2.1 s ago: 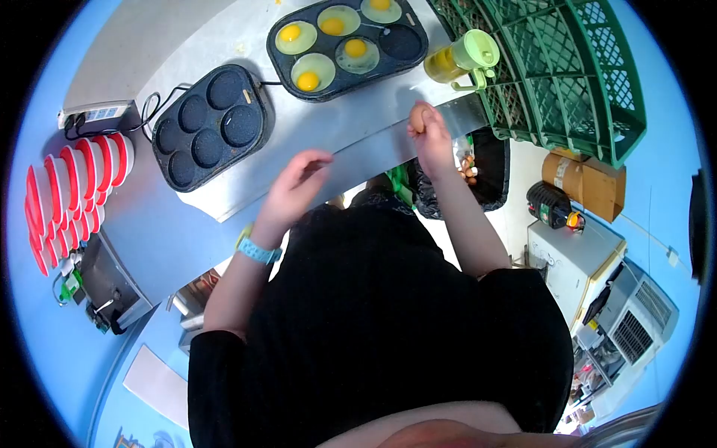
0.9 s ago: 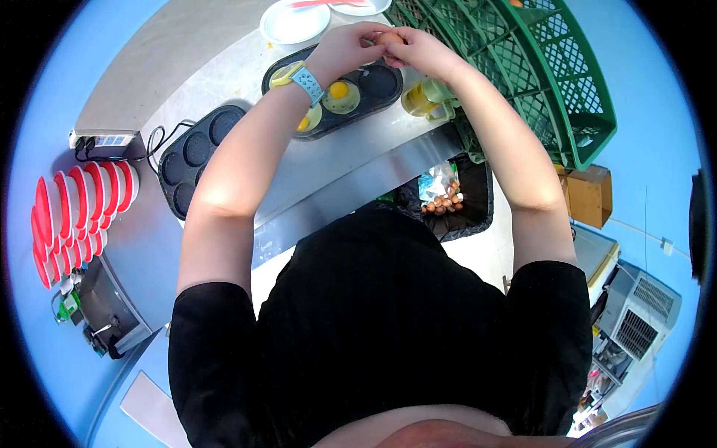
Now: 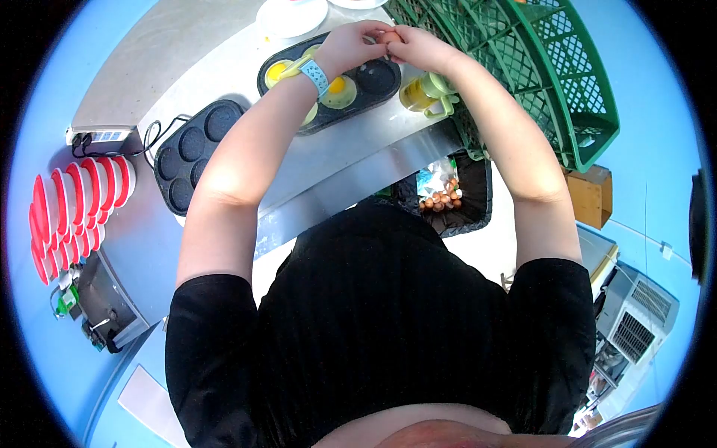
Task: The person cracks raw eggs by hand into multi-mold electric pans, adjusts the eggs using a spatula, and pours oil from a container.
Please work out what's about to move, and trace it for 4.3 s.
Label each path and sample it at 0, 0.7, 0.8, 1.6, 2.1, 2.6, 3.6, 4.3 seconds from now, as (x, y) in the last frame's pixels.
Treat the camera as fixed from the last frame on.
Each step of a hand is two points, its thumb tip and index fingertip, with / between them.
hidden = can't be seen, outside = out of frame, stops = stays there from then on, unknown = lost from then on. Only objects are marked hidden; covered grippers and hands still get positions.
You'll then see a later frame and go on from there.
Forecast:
brown egg: (389, 38) (390, 43) (391, 43) (402, 6) (431, 18) (447, 212) hidden hidden
left hand: (388, 49)/(390, 32) (387, 51)/(390, 34) (385, 51)/(389, 34) (394, 19)/outside (408, 28)/(422, 7) (286, 188)/(296, 172) (280, 195)/(281, 176) (307, 163)/(332, 144)
right hand: (383, 41)/(386, 49) (386, 47)/(388, 51) (387, 46)/(388, 49) (409, 16)/(401, 3) (424, 25)/(423, 12) (437, 222)/(447, 203) outside (469, 73)/(439, 15)

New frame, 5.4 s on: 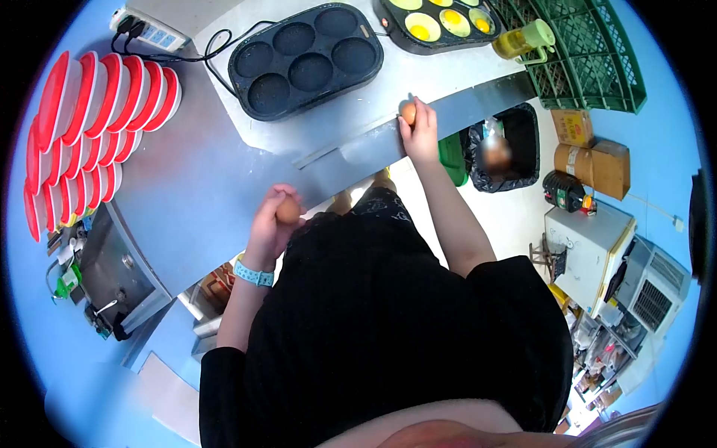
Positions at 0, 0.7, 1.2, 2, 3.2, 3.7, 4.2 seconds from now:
brown egg: (409, 113) (350, 68) outside outside (551, 118) hidden hidden
brown egg: (287, 209) hidden hidden hidden (289, 114) (385, 103) (440, 103)
left hand: (281, 191)/(291, 189) (340, 82)/(340, 57) (330, 9)/outside outside (274, 98)/(288, 86) (397, 120)/(383, 76) (285, 171)/(271, 131)
right hand: (403, 119)/(418, 98) (344, 77)/(338, 61) (331, 4)/(323, 5) outside (556, 120)/(554, 113) (398, 104)/(384, 83) (424, 100)/(441, 81)

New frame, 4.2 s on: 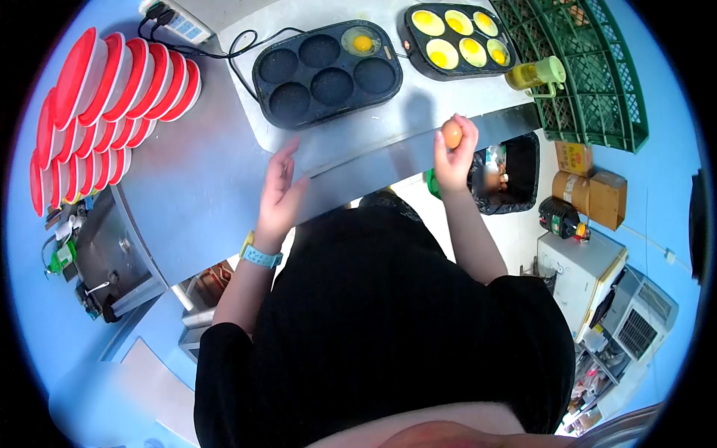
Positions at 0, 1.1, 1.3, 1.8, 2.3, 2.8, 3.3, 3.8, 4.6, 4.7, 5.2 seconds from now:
brown egg: (451, 134) (405, 64) (395, 55) (387, 50) (393, 47) (403, 36) (433, 40) (540, 185) hidden hidden hidden
left hand: (303, 183)/(294, 143) (400, 78)/(398, 51) (391, 65)/(387, 43) (380, 59)/(376, 42) (383, 53)/(386, 37) (386, 37)/(394, 22) (423, 43)/(427, 25) (398, 140)/(411, 136) (519, 100)/(521, 102) (515, 101)/(517, 102) (510, 106)/(511, 106)
right hand: (437, 130)/(455, 114) (402, 71)/(397, 54) (397, 65)/(391, 46) (386, 60)/(381, 43) (395, 57)/(384, 37) (404, 51)/(390, 24) (433, 43)/(423, 23) (533, 186)/(547, 180) (579, 19)/(573, 13) (573, 13)/(569, 9) outside

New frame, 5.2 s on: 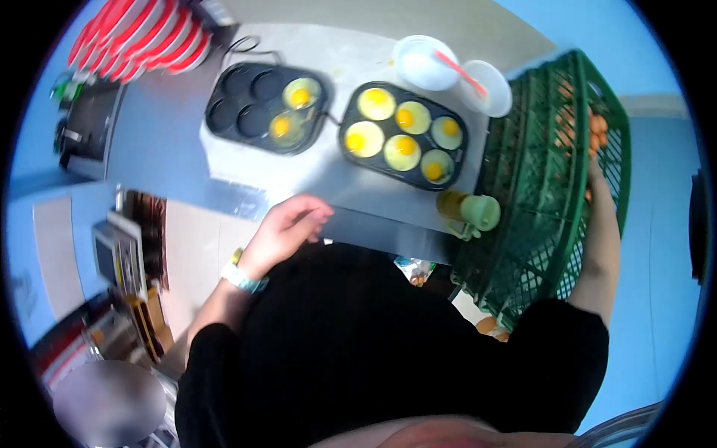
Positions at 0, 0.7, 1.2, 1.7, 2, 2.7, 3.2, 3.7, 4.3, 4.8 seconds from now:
brown egg: hidden (249, 178) (279, 202) (274, 195) (282, 193) (212, 114) (242, 64) (254, 69) (235, 51) (224, 65)
brown egg: hidden (240, 203) (166, 183) (159, 178) (161, 177) hidden hidden hidden hidden hidden
left hand: (321, 213)/(328, 214) (243, 170)/(272, 185) (172, 168)/(180, 172) (164, 165)/(174, 169) (166, 164)/(175, 169) (201, 118)/(218, 92) (231, 72)/(244, 55) (245, 73)/(256, 60) (218, 58)/(232, 48) (206, 78)/(220, 65)
right hand: (578, 151)/(585, 153) (240, 193)/(261, 162) (271, 196)/(285, 193) (268, 194)/(281, 187) (276, 191)/(291, 186) (221, 105)/(212, 104) (228, 70)/(234, 72) (245, 75)/(253, 71) (235, 63)/(241, 45) (225, 67)/(220, 77)

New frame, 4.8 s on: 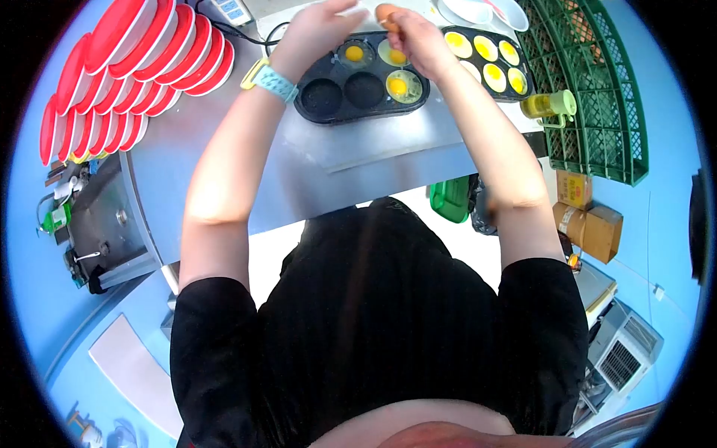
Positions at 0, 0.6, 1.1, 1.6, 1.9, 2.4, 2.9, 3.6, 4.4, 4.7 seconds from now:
brown egg: hidden (350, 141) (427, 151) (428, 149) (410, 129) (372, 86) (373, 73) (381, 49) (565, 176) (557, 210)
left hand: (364, 32)/(370, 18) (343, 122)/(355, 118) (356, 152)/(369, 127) (294, 170)/(307, 156) (372, 141)/(377, 114) (363, 93)/(365, 74) (368, 81)/(374, 63) (370, 54)/(380, 38) (536, 177)/(549, 166) (506, 224)/(516, 218)
right hand: (389, 17)/(384, 29) (525, 193)/(543, 196) (419, 152)/(431, 137) (420, 154)/(433, 137) (426, 124)/(406, 117) (367, 95)/(366, 82) (372, 84)/(368, 67) (384, 63)/(382, 36) (576, 193)/(562, 155) (563, 212)/(559, 202)

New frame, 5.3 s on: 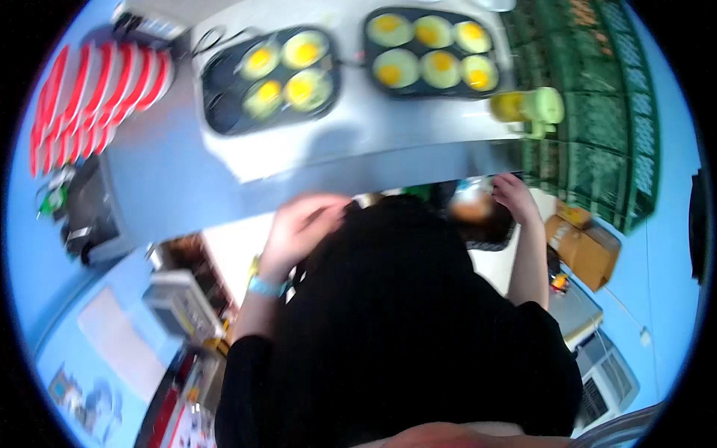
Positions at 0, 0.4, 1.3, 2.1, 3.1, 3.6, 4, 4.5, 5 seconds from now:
pink silicone spatula: hidden outside (320, 81) (292, 99) (306, 90) (309, 90) (308, 95) (280, 106) (270, 108)
left hand: (336, 211)/(345, 203) (322, 211)/(326, 203) (265, 217)/(273, 212) (266, 223)/(274, 219) (264, 222)/(273, 219) (265, 223)/(273, 219) (265, 225)/(273, 220) (262, 228)/(270, 222) (258, 229)/(266, 224)
right hand: (501, 178)/(495, 178) outside (372, 78)/(366, 65) (321, 92)/(317, 84) (344, 72)/(335, 69) (349, 73)/(339, 71) (347, 78)/(337, 76) (314, 97)/(309, 86) (300, 100)/(298, 88)

